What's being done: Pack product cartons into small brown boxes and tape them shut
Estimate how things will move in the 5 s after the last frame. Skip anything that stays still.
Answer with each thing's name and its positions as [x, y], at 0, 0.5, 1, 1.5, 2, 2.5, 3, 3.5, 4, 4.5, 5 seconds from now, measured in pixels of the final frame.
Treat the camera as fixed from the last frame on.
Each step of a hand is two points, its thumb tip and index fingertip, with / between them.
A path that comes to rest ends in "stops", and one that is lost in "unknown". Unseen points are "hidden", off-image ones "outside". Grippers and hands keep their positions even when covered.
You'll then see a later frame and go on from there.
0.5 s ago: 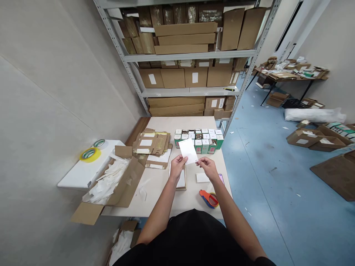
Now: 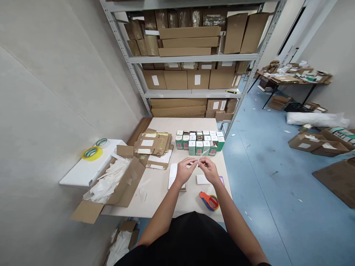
white adhesive label: [197, 160] [197, 159] [177, 167] [156, 166] [103, 170] [110, 173] [166, 164] [178, 168] [180, 169] stops
white label backing paper: hidden hidden hidden [110, 182] [56, 206] hidden hidden hidden hidden hidden hidden
left hand: [198, 163]/[198, 162] [189, 162]/[194, 163] [176, 168]/[177, 168] [108, 183]/[112, 187] [51, 210]/[64, 209] [111, 182]/[114, 181] [164, 175]/[162, 174] [174, 174]/[171, 176] [176, 175]/[175, 176] stops
right hand: [199, 162]/[198, 165] [198, 164]/[197, 166] [180, 167]/[182, 165] [161, 169]/[166, 171] [102, 185]/[109, 180] [109, 175]/[114, 180] [168, 169]/[171, 171] [180, 172]/[182, 174] [183, 174]/[187, 173] [185, 175]/[187, 176] [185, 176]/[187, 176]

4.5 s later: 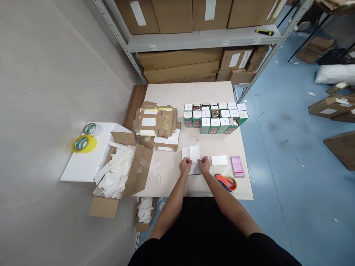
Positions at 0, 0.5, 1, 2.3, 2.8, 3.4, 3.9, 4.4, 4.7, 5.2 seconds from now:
small brown cardboard box: [191, 162] [191, 162] [191, 162] [185, 165] [173, 167] [168, 169] [167, 176] [144, 219] outside outside
white adhesive label: [195, 154] [195, 155] [194, 156] [187, 160] hidden hidden hidden hidden hidden hidden
left hand: [191, 162]/[190, 162] [191, 162]/[190, 162] [190, 163]/[191, 162] [187, 162]/[186, 152] [173, 163]/[167, 154] [168, 178]/[161, 168] [168, 189]/[158, 178] [148, 242]/[135, 231] outside outside
right hand: [199, 160]/[202, 161] [199, 161]/[202, 161] [199, 161]/[202, 161] [192, 169]/[192, 163] [176, 176]/[174, 168] [174, 179]/[177, 169] [177, 181]/[175, 168] [160, 217]/[154, 204] outside outside

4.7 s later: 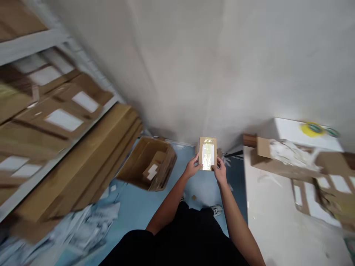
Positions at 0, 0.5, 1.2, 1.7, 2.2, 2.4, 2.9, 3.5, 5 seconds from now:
small brown cardboard box: [208, 154] [129, 173] hidden hidden hidden hidden hidden hidden hidden
orange and blue tape dispenser: outside outside outside outside outside outside outside outside [341, 250]
left hand: [203, 165]/[198, 153] [131, 180]/[117, 178] [169, 148]/[166, 142] [269, 172]/[269, 162] [344, 217]/[345, 208] [348, 228]/[353, 222] [319, 243]/[323, 243] [323, 258]/[319, 254] outside
right hand: [213, 166]/[215, 157] [144, 169]/[143, 160] [186, 156]/[188, 148] [277, 186]/[284, 181] outside [352, 259]/outside outside outside [347, 260]/[341, 256]

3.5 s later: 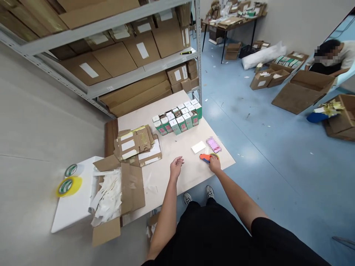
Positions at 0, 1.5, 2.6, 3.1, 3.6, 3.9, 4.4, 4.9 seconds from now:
orange and blue tape dispenser: [208, 158] [171, 162] [116, 177] [88, 200] [85, 203] [79, 209] [72, 206] [72, 206]
left hand: [182, 159]/[182, 157] [146, 152]/[149, 151] [64, 223]/[51, 220] outside outside [43, 248]/[37, 244] [108, 179]/[108, 172] [156, 154]/[156, 148]
right hand: [207, 162]/[207, 160] [173, 166]/[173, 164] [111, 189]/[116, 183] [85, 210]/[87, 205] [82, 212]/[83, 207] [77, 215]/[72, 209] [126, 177]/[123, 170] [171, 153]/[172, 146]

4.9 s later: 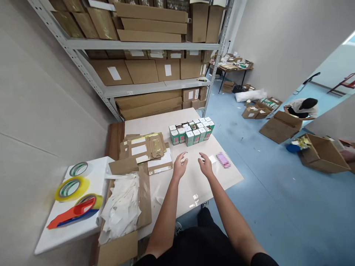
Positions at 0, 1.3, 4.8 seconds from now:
green and white product carton: [189, 139] [189, 139] [185, 173]
left hand: [187, 158]/[186, 152] [189, 146]/[188, 138] [180, 168]/[179, 165]
right hand: [199, 159]/[198, 153] [192, 144]/[190, 138] [187, 173]/[186, 169]

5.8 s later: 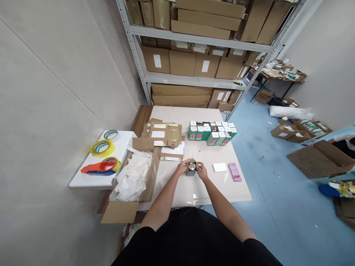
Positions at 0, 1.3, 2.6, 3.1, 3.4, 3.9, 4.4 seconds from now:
green and white product carton: [191, 169] [192, 169] [197, 175] stops
light green bottle: [192, 166] [197, 155] [195, 150] [197, 149] [197, 149] [198, 148] [196, 151]
left hand: [190, 167]/[191, 162] [189, 175]/[188, 159] [200, 143]/[185, 128] stops
right hand: [197, 165]/[196, 163] [200, 146]/[203, 142] [196, 160]/[198, 142] [197, 161]/[202, 142] [197, 161]/[204, 142] [194, 163]/[209, 142] [195, 164]/[205, 144]

